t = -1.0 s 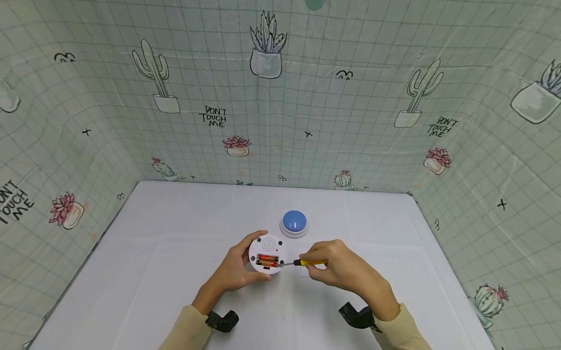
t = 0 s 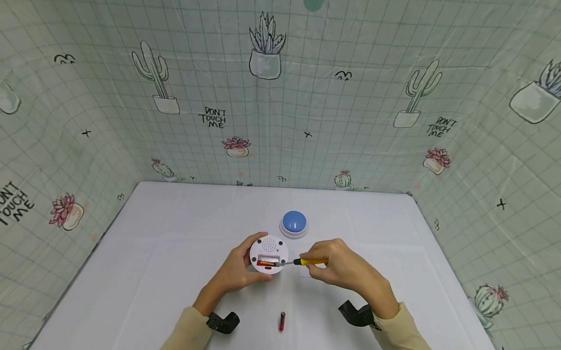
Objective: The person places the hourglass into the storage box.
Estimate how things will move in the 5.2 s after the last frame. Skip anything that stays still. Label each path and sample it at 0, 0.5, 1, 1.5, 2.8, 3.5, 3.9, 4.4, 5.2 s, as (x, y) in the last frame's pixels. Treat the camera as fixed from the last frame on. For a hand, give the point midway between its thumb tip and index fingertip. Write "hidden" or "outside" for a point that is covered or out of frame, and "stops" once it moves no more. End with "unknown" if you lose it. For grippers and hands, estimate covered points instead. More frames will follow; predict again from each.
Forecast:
yellow-handled screwdriver: (304, 261) (306, 258) (308, 258) (311, 256) (361, 249) (364, 255) stops
right hand: (306, 261) (309, 258) (310, 258) (316, 258) (361, 249) (366, 258) (367, 256) (333, 239) (281, 260)

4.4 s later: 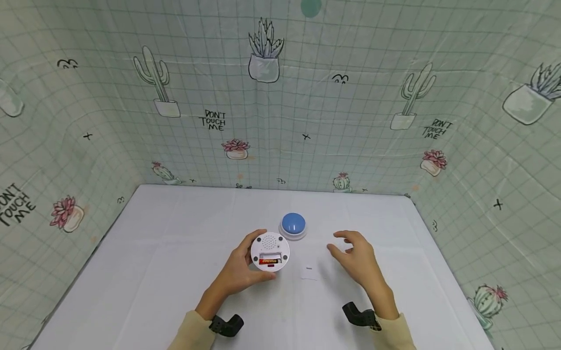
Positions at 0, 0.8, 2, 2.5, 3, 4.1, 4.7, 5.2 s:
white round buzzer with pink top: (270, 252) (275, 252) (273, 256) (265, 257) (256, 258) (250, 260) (245, 259) (245, 259)
red AAA battery: (270, 262) (274, 262) (277, 255) (297, 245) (310, 246) (311, 251) stops
left hand: (273, 251) (280, 250) (277, 255) (270, 255) (261, 257) (253, 259) (249, 258) (249, 259)
right hand: (332, 240) (280, 261) (284, 256) (303, 245) (315, 245) (315, 252) (321, 292) outside

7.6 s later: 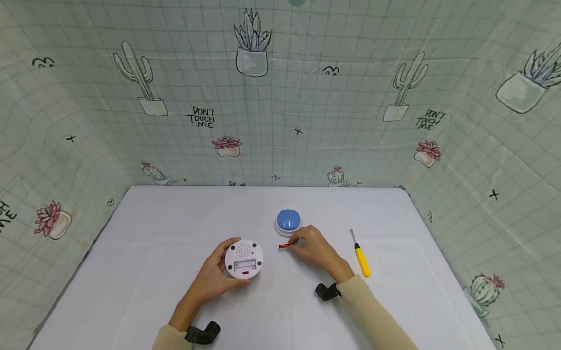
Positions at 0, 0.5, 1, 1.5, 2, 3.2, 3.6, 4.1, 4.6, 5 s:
white round buzzer with pink top: (244, 259) (249, 255) (251, 253) (249, 247) (244, 243) (236, 241) stops
left hand: (248, 257) (253, 254) (254, 251) (253, 247) (246, 243) (238, 240) (237, 239) (250, 217) (277, 207) (286, 218)
right hand: (291, 245) (292, 249) (290, 244) (267, 243) (255, 241) (249, 240) (252, 238) (280, 224) (296, 218) (297, 219)

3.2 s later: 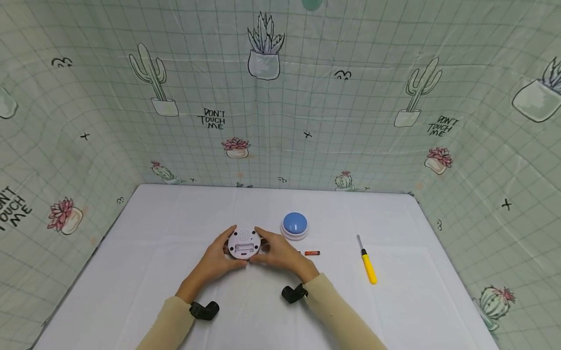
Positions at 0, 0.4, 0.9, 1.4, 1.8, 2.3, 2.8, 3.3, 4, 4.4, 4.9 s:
white round buzzer with blue top: (295, 226) (295, 226) (295, 226) (295, 226) (295, 226) (296, 226) (302, 222) (302, 213) (292, 235) (289, 252) (287, 253)
left hand: (245, 242) (244, 241) (257, 219) (284, 210) (293, 221) (293, 227) (299, 221) (299, 212) (288, 236) (281, 255) (282, 256)
right hand: (256, 242) (259, 240) (287, 227) (303, 221) (304, 223) (304, 226) (310, 221) (312, 215) (304, 238) (301, 252) (300, 254)

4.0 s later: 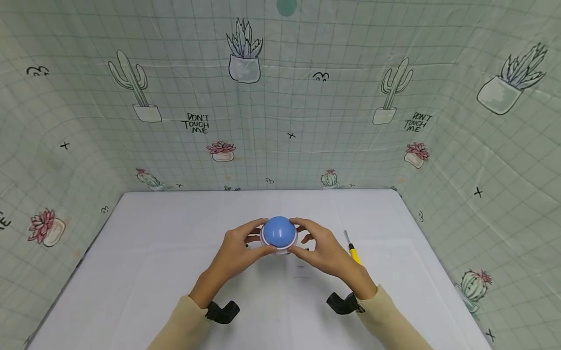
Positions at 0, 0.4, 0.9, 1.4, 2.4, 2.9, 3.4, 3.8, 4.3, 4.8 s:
white round buzzer with blue top: (279, 233) (277, 250) (275, 251) (272, 251) (275, 266) (278, 282) (276, 280) (276, 280) (275, 275) (270, 260)
white battery cover: hidden hidden hidden hidden (277, 277) (274, 290) (272, 288) (274, 288) (273, 282) (270, 270)
left hand: (275, 234) (270, 254) (270, 254) (267, 252) (267, 249) (270, 260) (270, 273) (272, 278) (271, 273) (269, 259)
right hand: (291, 236) (288, 249) (287, 251) (286, 251) (290, 249) (284, 256) (282, 270) (283, 278) (283, 272) (283, 259)

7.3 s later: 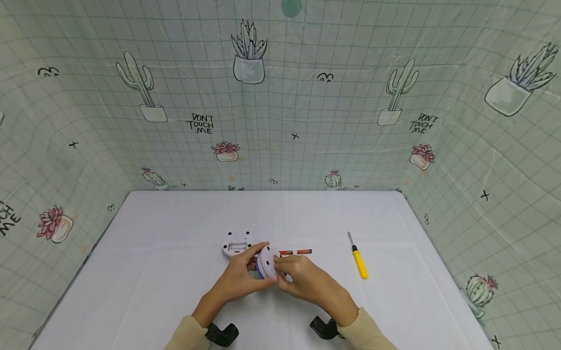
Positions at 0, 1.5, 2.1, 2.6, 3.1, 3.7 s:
white battery cover: (273, 270) (341, 322) (344, 323) (335, 306) (327, 278) (326, 269)
right hand: (278, 270) (324, 282) (333, 314) (330, 305) (322, 279) (326, 269)

